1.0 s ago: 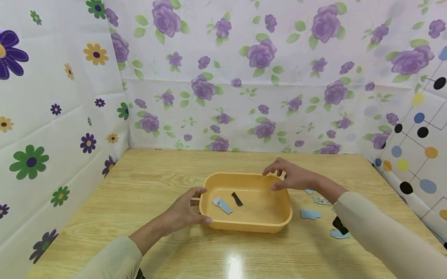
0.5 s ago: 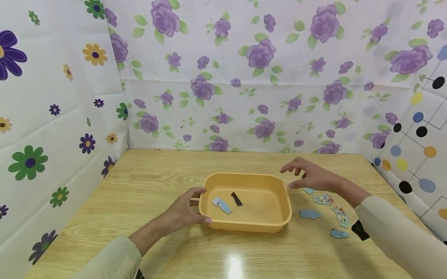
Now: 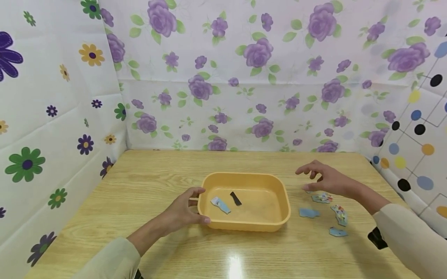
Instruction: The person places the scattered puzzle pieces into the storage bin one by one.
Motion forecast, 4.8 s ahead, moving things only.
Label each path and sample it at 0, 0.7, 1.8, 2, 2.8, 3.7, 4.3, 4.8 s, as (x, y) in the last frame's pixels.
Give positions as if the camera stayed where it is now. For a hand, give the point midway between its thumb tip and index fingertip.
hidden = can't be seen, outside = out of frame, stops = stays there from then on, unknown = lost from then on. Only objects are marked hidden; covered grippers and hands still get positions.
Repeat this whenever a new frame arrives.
colorful floral puzzle piece: (339, 215) (339, 215) (339, 215) (339, 215) (340, 215) (342, 210) (331, 194) (320, 178)
right hand: (295, 179) (316, 198) (332, 210) (333, 211) (333, 212) (335, 207) (325, 191) (314, 177)

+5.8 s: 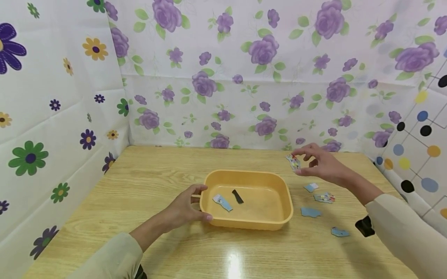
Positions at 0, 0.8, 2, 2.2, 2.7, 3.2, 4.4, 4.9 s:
colorful floral puzzle piece: (294, 163) (268, 170) (250, 185) (250, 187) (247, 197) stops
right hand: (289, 162) (262, 169) (246, 184) (245, 185) (245, 184) (253, 179) (291, 167) (305, 173)

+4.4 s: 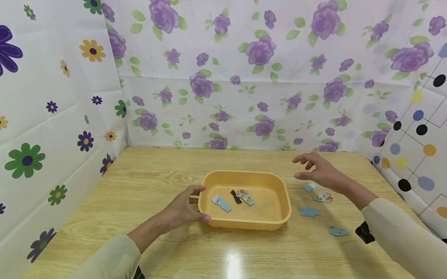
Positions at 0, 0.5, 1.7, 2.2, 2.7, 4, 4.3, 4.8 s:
colorful floral puzzle piece: (323, 198) (323, 198) (323, 198) (323, 198) (322, 198) (321, 187) (316, 183) (301, 182)
right hand: (289, 167) (303, 173) (319, 189) (319, 194) (319, 195) (319, 183) (314, 179) (299, 178)

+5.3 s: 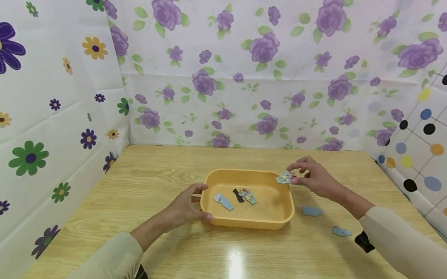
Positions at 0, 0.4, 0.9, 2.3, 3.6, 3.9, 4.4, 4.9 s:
colorful floral puzzle piece: (286, 178) (276, 181) (266, 186) (265, 198) stops
right hand: (285, 174) (274, 176) (265, 181) (264, 180) (287, 166) (294, 166) (302, 170) (307, 177)

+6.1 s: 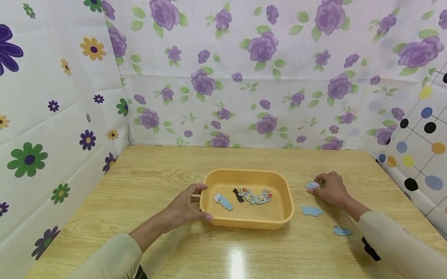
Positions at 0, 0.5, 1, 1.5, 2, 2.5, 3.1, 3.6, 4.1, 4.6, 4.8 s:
small blue and white puzzle piece: (312, 185) (312, 184) (314, 176) (305, 172) (298, 170) (285, 172) (268, 183) (253, 192) (245, 205) (243, 213) (243, 213)
right hand: (306, 185) (305, 182) (308, 174) (300, 170) (292, 169) (280, 171) (262, 180) (248, 191) (240, 204) (241, 202) (243, 200)

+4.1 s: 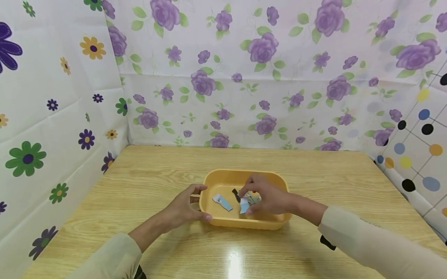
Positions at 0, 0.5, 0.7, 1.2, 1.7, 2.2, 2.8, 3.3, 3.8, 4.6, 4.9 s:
right hand: (239, 204) (241, 202) (243, 200) (251, 193) (267, 183) (288, 180) (300, 192) (312, 202) (323, 215) (330, 224) (329, 223)

